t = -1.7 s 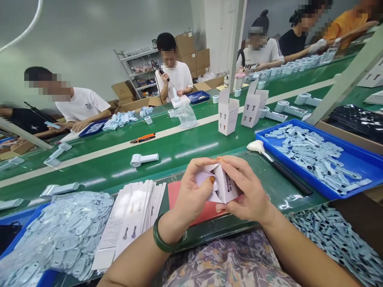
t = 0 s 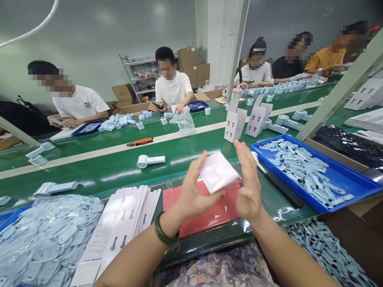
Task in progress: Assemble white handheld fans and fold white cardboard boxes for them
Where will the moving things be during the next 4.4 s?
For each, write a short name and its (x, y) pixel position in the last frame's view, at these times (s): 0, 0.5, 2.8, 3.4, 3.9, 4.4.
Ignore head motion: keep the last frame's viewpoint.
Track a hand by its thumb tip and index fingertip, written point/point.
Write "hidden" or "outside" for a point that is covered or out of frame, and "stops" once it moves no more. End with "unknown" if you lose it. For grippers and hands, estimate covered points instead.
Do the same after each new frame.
white cardboard box: (219, 172) (201, 130) (234, 125) stops
white cardboard box: hidden hidden (191, 255) (197, 204) (204, 199) (198, 182)
left hand: (224, 195)/(201, 153) (190, 153)/(181, 149) (182, 285)/(181, 219) (188, 222)/(178, 183) (198, 213)/(203, 193) (204, 198)/(190, 184)
right hand: (248, 201)/(238, 153) (199, 138)/(209, 132) (204, 227)/(196, 224) (222, 202)/(220, 173) (215, 189)/(208, 187) (228, 185)/(219, 143)

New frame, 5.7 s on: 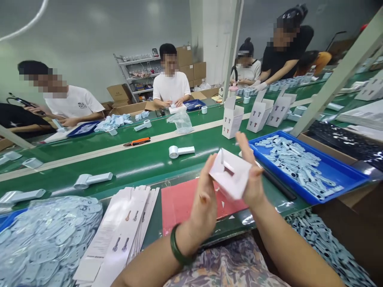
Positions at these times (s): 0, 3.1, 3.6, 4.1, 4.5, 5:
white cardboard box: (230, 173) (217, 233) (224, 226) (225, 169) (229, 134) (235, 116)
white handheld fan: (181, 151) (181, 151) (181, 151) (181, 151) (201, 145) (213, 141)
left hand: (197, 179)/(207, 151) (219, 215)/(222, 219) (214, 225)/(226, 197) (173, 169)/(175, 145) (208, 152)/(210, 147) (209, 144)/(208, 135)

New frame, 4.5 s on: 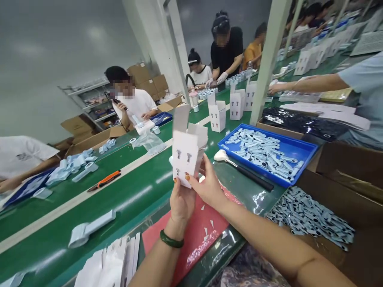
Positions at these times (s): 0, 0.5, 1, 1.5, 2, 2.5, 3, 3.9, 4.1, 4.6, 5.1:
white cardboard box: (187, 155) (195, 126) (205, 127) stops
white handheld fan: (180, 161) (185, 155) (193, 155) (191, 179) (192, 220) (189, 222) (186, 224) (195, 229) (187, 231) (169, 251) (172, 246)
pale blue fan handle cover: hidden hidden hidden hidden hidden (195, 209) (191, 219) (197, 228) (184, 233) (166, 257) (169, 252)
left hand: (177, 177)/(180, 168) (181, 160)/(178, 150) (190, 160)/(188, 155) (187, 182)/(189, 171) (180, 228)/(186, 218) (187, 230)/(186, 214) (187, 223)/(190, 222) (192, 241)/(195, 231) (175, 241)/(181, 227) (159, 260)/(167, 247) (164, 257)/(172, 245)
right hand: (184, 175)/(200, 150) (194, 141)/(202, 130) (231, 127)/(228, 128) (269, 173)/(267, 176) (250, 148)/(250, 148) (202, 205)/(196, 204) (194, 218)/(192, 221) (198, 233)/(190, 223) (212, 236)/(195, 227) (203, 207)/(187, 201) (209, 212)/(200, 202)

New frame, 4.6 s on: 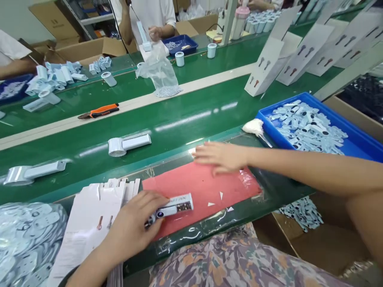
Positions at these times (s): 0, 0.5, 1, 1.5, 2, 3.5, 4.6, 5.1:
white handheld fan: (171, 208) (176, 206) (178, 216) (178, 215) (176, 216) (177, 156) (217, 110) (217, 110)
white handheld fan: (129, 144) (129, 144) (129, 144) (129, 144) (129, 144) (129, 144) (178, 132) (190, 194)
pale blue fan handle cover: (166, 211) (170, 207) (171, 208) (171, 208) (171, 209) (164, 154) hidden hidden
pale blue fan handle cover: hidden hidden hidden hidden hidden hidden (249, 137) (193, 183)
left hand: (159, 212)/(169, 203) (164, 211)/(173, 202) (165, 213)/(172, 201) (166, 213)/(172, 200) (164, 212)/(173, 203) (164, 156)/(168, 149) (171, 140)/(168, 133) (193, 195)/(192, 181)
right hand: (210, 174)/(194, 163) (222, 184)/(212, 170) (221, 196)/(221, 195) (237, 208)/(232, 208) (236, 201)/(237, 203) (212, 150)/(208, 150) (253, 138)/(245, 134) (198, 179)/(201, 183)

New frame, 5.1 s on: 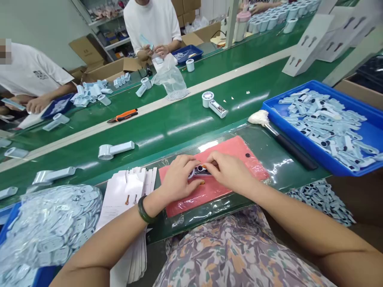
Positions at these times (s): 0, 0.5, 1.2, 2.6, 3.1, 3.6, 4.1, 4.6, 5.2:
white handheld fan: (199, 171) (200, 173) (208, 180) (204, 102) stops
white handheld fan: (116, 149) (116, 149) (116, 149) hidden (207, 171) (202, 173) (208, 179) (202, 176) (175, 115)
pale blue fan handle cover: (202, 168) (204, 172) (207, 180) hidden hidden hidden hidden hidden hidden
pale blue fan handle cover: hidden hidden hidden (225, 152) (215, 160) (203, 172) (209, 178) (198, 178) hidden
left hand: (203, 179)/(201, 168) (201, 176)/(202, 176) (200, 186)/(206, 181) unknown
right hand: (207, 164)/(210, 168) (207, 173)/(206, 169) (207, 183)/(200, 175) (225, 160)/(223, 153) (219, 162)/(215, 161) (208, 171)/(205, 168) (209, 183)/(200, 176) (214, 175)/(208, 161) (282, 101)/(282, 101)

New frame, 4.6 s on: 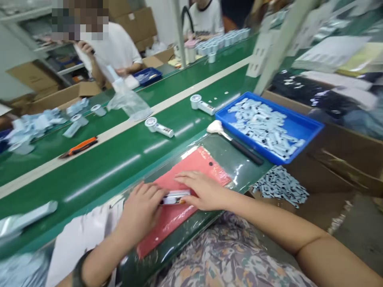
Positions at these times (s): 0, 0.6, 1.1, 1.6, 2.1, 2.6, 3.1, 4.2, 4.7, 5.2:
white handheld fan: (172, 197) (134, 140) stops
white handheld fan: (27, 221) (27, 221) (39, 208) (142, 195) (162, 197) (174, 205) (175, 200) (142, 154) (133, 142) (133, 142)
pale blue fan handle cover: hidden hidden (197, 165) (196, 165) (173, 190) (180, 201) (177, 199) hidden hidden hidden
pale blue fan handle cover: hidden hidden hidden hidden hidden hidden hidden hidden (198, 133) (199, 161)
left hand: (158, 196)/(168, 190) (91, 167)/(107, 155) (42, 205)/(39, 212) (148, 193)/(145, 186) (170, 193)/(172, 192) (173, 210)/(176, 201) (173, 208)/(177, 201) (4, 221)/(11, 201) unknown
right hand: (184, 193)/(177, 179) (232, 111)/(233, 110) (197, 160)/(198, 163) (199, 167)/(196, 168) (175, 189)/(178, 191) (181, 206)/(173, 197) (180, 204)/(173, 196) unknown

